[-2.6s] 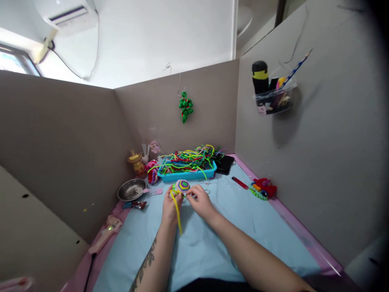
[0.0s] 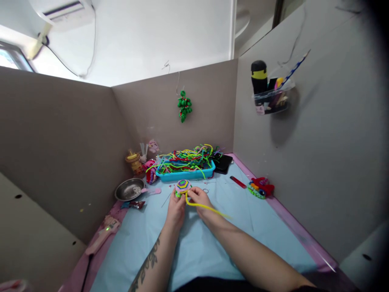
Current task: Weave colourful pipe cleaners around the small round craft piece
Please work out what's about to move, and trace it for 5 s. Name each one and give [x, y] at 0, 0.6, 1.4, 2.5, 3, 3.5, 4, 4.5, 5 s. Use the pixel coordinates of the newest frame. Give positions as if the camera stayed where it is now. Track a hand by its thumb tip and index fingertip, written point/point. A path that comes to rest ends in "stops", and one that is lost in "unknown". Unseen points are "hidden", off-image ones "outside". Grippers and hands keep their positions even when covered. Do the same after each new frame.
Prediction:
round multicoloured woven craft piece: [183, 187] [179, 189] [182, 191] [189, 203] [180, 194] [184, 194] [183, 196] stops
yellow pipe cleaner: [205, 207] [202, 201] [198, 181] [190, 177] [173, 182] [173, 194] [175, 192] [193, 179] [184, 186]
left hand: [186, 194]/[180, 185] [184, 193]/[171, 184] [186, 195]/[175, 184] [188, 203]/[187, 189] [181, 196]/[176, 188] [183, 196]/[181, 192] [187, 198]/[187, 194] [186, 197]/[183, 194] [183, 195]/[180, 191]
right hand: [187, 191]/[189, 194] [186, 195]/[188, 194] [188, 194]/[188, 191] [191, 201]/[191, 202] [189, 194]/[188, 192] [186, 195]/[186, 196] [187, 193]/[190, 198] [190, 191]/[189, 193] [190, 193]/[188, 195]

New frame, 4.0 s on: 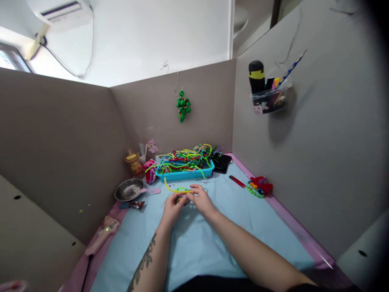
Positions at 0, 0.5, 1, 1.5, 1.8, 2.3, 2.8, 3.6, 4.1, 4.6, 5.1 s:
yellow pipe cleaner: [175, 192] [193, 178] [184, 186] [180, 172] [181, 172] [169, 191] [177, 186] [165, 186] [160, 186] [161, 186] [164, 186]
left hand: [187, 198]/[186, 194] [185, 196]/[182, 193] [182, 195]/[179, 191] [187, 198]/[186, 193] [185, 199]/[183, 191] [188, 200]/[183, 189] [183, 196]/[178, 188] [178, 192]/[174, 190] stops
right hand: [187, 193]/[189, 198] [190, 191]/[188, 192] [189, 192]/[187, 194] [188, 193]/[185, 185] [188, 190]/[189, 194] [187, 192]/[189, 196] [186, 192]/[187, 194] [189, 194]/[189, 189] [217, 193]/[214, 189] [229, 205]/[222, 202] [252, 179]/[251, 176]

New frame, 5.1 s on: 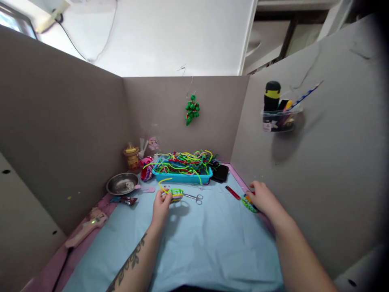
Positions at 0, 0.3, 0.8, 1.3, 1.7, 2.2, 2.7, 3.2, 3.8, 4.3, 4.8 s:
round multicoloured woven craft piece: [176, 195] [179, 195] [178, 172] [185, 159] [194, 164] [196, 158] [198, 154] [184, 156] [184, 159] [190, 160] [192, 158]
yellow pipe cleaner: [162, 185] [166, 185] [169, 161] [183, 149] [190, 158] [202, 152] [204, 154] [191, 155] [195, 158] [196, 156] [199, 151]
left hand: [172, 193]/[168, 191] [176, 193]/[172, 191] [176, 168]/[174, 167] [185, 159]/[186, 153] [194, 165]/[192, 154] [189, 158]/[187, 149] [197, 163]/[200, 150] [179, 155]/[184, 149] [180, 159]/[185, 154] [186, 162]/[190, 155] [187, 163]/[189, 159]
right hand: [249, 193]/[249, 190] [209, 196]/[204, 193] [183, 172]/[179, 170] [196, 156]/[195, 153] [200, 158]/[198, 157] [199, 155]/[201, 161] [202, 153]/[202, 154] [188, 162]/[191, 167] [202, 157]/[200, 159] [197, 156]/[194, 159] [197, 156]/[199, 159]

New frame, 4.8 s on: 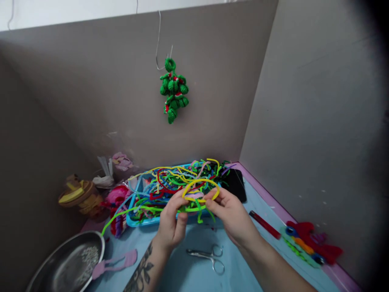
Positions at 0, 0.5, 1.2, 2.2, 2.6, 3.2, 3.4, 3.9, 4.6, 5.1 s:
round multicoloured woven craft piece: [193, 201] [196, 205] [196, 202] [193, 209] [195, 211] [192, 208] [192, 209] [194, 212] [201, 220] [199, 216]
yellow pipe cleaner: [204, 182] [206, 191] [207, 186] [201, 216] [207, 193] [211, 198] [216, 213] [203, 192] [220, 188] [217, 186]
left hand: [185, 215]/[188, 203] [184, 209]/[185, 202] [190, 208]/[194, 208] [183, 207]/[192, 199] [182, 210]/[194, 200] [178, 210]/[191, 198] [181, 210]/[192, 198] [187, 208]/[196, 205] [197, 214]/[208, 216] [192, 211]/[200, 207]
right hand: [204, 199]/[208, 200] [202, 210]/[202, 206] [203, 210]/[194, 205] [215, 197]/[211, 192] [205, 207]/[199, 208] [204, 208]/[194, 209] [203, 209]/[194, 210] [202, 208]/[196, 211] [218, 185]/[215, 187] [209, 198]/[209, 192]

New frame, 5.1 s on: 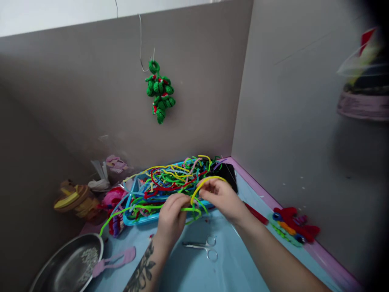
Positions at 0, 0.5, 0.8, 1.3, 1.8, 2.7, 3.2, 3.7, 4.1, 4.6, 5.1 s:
round multicoloured woven craft piece: [190, 210] [189, 210] [189, 211] [189, 212] [189, 211] [190, 214] [185, 204] [188, 204] [193, 198] [183, 200] [184, 205]
yellow pipe cleaner: [205, 181] [213, 207] [213, 211] [214, 192] [223, 187] [220, 183] [204, 190] [204, 189] [222, 177] [206, 177] [191, 184]
left hand: [184, 205]/[191, 201] [182, 207]/[189, 206] [181, 206]/[189, 203] [185, 206]/[190, 206] [194, 206]/[191, 194] [190, 213]/[188, 204] [181, 207]/[186, 209] [183, 213]/[192, 208] [180, 202]/[170, 179] [181, 203]/[181, 184] [183, 207]/[185, 188]
right hand: [198, 192]/[198, 187] [194, 205]/[188, 204] [194, 202]/[190, 202] [197, 208]/[190, 206] [196, 190]/[196, 193] [195, 190]/[198, 196] [189, 195]/[188, 197] [187, 196]/[189, 202] [203, 183]/[202, 186] [195, 194]/[193, 195] [191, 198]/[196, 206]

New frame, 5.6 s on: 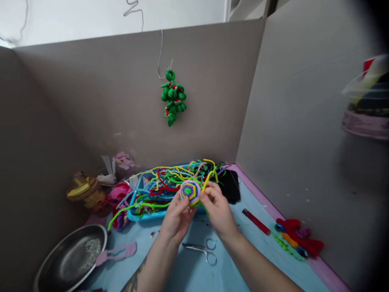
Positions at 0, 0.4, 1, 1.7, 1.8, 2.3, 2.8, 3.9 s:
round multicoloured woven craft piece: [190, 193] [189, 196] [192, 199] [197, 192] [196, 194] [187, 205] [179, 201] [189, 209]
yellow pipe cleaner: [208, 178] [214, 186] [209, 185] [221, 184] [220, 187] [215, 205] [198, 195] [199, 184]
left hand: [189, 196]/[189, 187] [184, 195]/[185, 186] [187, 195]/[190, 188] [198, 209]/[198, 194] [196, 208]/[199, 195] [180, 206]/[188, 197] [172, 200]/[179, 193] [181, 202]/[188, 194]
right hand: [200, 192]/[201, 200] [203, 190]/[203, 192] [200, 192]/[201, 201] [205, 186]/[204, 195] [204, 187]/[203, 197] [193, 197]/[193, 197] [197, 198]/[198, 205] [200, 193]/[199, 193]

